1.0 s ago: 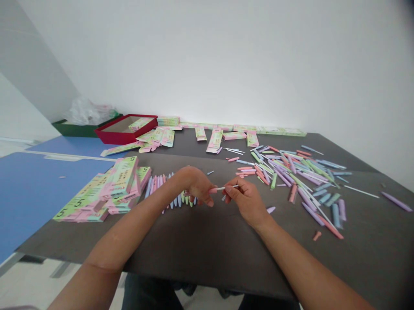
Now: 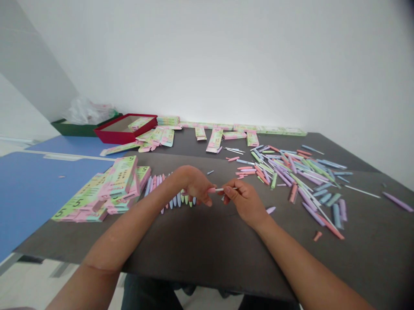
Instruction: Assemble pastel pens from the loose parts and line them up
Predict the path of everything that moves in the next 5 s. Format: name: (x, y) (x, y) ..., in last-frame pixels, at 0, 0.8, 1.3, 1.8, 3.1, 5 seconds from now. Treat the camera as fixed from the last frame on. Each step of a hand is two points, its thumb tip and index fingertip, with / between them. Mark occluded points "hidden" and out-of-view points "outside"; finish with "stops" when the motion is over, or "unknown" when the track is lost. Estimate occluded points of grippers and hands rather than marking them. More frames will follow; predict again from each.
white pen refill: (224, 189) (221, 189) (224, 189) (222, 190) (222, 188) (244, 178)
left hand: (210, 208)/(211, 202) (210, 209)/(214, 200) (208, 210)/(212, 200) (210, 211)/(212, 204) (211, 209)/(211, 203) (209, 188)/(211, 167)
right hand: (225, 188)/(222, 194) (225, 187)/(223, 195) (225, 189)/(224, 195) (226, 186)/(223, 195) (226, 186)/(224, 194) (222, 189)/(220, 186)

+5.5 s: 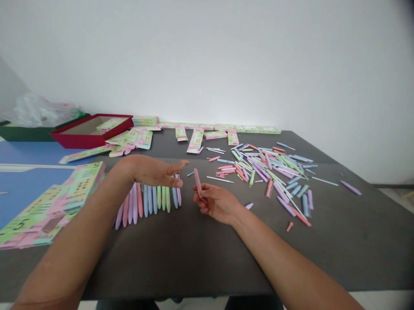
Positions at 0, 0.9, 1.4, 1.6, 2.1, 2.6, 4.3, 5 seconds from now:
pink pen barrel: (198, 183) (214, 180) (234, 167) (260, 159) (240, 165) (249, 169) (191, 201) (184, 185)
left hand: (184, 187)/(188, 164) (196, 209)/(200, 186) (196, 216)/(201, 194) (196, 217)/(202, 195) (195, 221)/(201, 203) (195, 222)/(200, 211) (190, 213)/(192, 209) (183, 201)/(196, 178)
right hand: (199, 194)/(197, 190) (211, 182)/(212, 182) (228, 172)/(227, 172) (250, 163)/(250, 162) (238, 168)/(238, 169) (243, 172)/(241, 173) (195, 206)/(187, 198) (229, 172)/(228, 174)

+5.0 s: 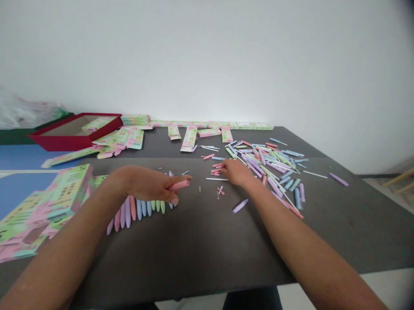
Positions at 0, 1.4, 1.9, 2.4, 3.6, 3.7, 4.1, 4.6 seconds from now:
pink pen barrel: (179, 185) (175, 179) (176, 182) (172, 179) (175, 185) (177, 186) (179, 190) (180, 193)
left hand: (178, 202)/(191, 177) (169, 204)/(182, 187) (171, 206)/(184, 195) (166, 203)/(173, 198) (168, 206)/(167, 203) (169, 208)/(166, 205) (172, 211)/(174, 204) (173, 212)/(178, 203)
right hand: (224, 169)/(223, 171) (182, 187)/(180, 184) (182, 188)/(178, 185) (187, 190)/(180, 181) (195, 186)/(186, 181) unknown

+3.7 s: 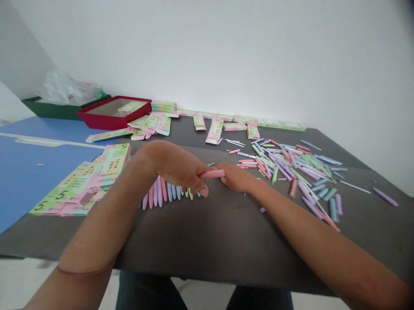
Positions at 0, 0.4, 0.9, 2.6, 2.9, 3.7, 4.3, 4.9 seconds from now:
pink pen barrel: (213, 174) (214, 179) (212, 182) (214, 185) (215, 186) (214, 185) (216, 184) (217, 186)
small pink pen plunger: hidden hidden hidden (228, 183) (225, 186) (230, 175) (231, 183) (235, 185)
left hand: (207, 194)/(199, 191) (209, 198)/(206, 191) (207, 199)/(207, 191) (209, 202)/(215, 186) (210, 203)/(216, 186) (209, 201)/(216, 186) (213, 201)/(213, 197) (212, 203)/(210, 199)

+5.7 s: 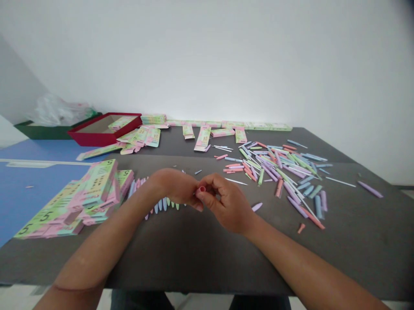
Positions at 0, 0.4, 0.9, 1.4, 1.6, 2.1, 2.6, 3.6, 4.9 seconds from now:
pink pen barrel: (201, 190) (207, 188) (222, 180) (220, 186) (227, 179) (235, 173) (234, 172) (216, 190) (233, 165)
left hand: (199, 209)/(197, 207) (205, 207)/(207, 187) (204, 209)/(210, 180) (202, 213)/(209, 184) (203, 216)/(211, 187) (204, 223)/(212, 198) (204, 224)/(212, 206) (201, 231)/(209, 221) (201, 231)/(209, 219)
right hand: (200, 196)/(198, 192) (211, 177)/(210, 182) (228, 172)/(226, 165) (224, 178)/(223, 172) (231, 169)/(235, 169) (236, 166)/(236, 169) (241, 166)/(245, 157) (216, 192)/(218, 189) (232, 171)/(229, 169)

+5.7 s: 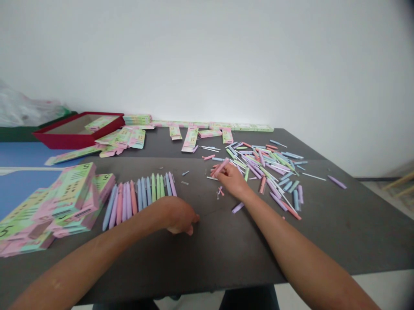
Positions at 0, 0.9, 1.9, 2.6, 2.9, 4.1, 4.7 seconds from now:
pink pen barrel: (221, 168) (197, 208) (197, 213) (191, 210) (191, 210) (189, 202) (190, 204)
left hand: (191, 235)/(198, 223) (188, 225)/(202, 197) (186, 232)/(200, 205) (181, 227)/(197, 202) (180, 227)/(195, 205) (176, 218)/(187, 198) (178, 220)/(188, 199)
right hand: (214, 175)/(212, 174) (207, 175)/(203, 173) (200, 164)/(201, 162) (218, 205)/(208, 201) (213, 208)/(212, 204) (208, 198)/(207, 201) (207, 197)/(206, 200)

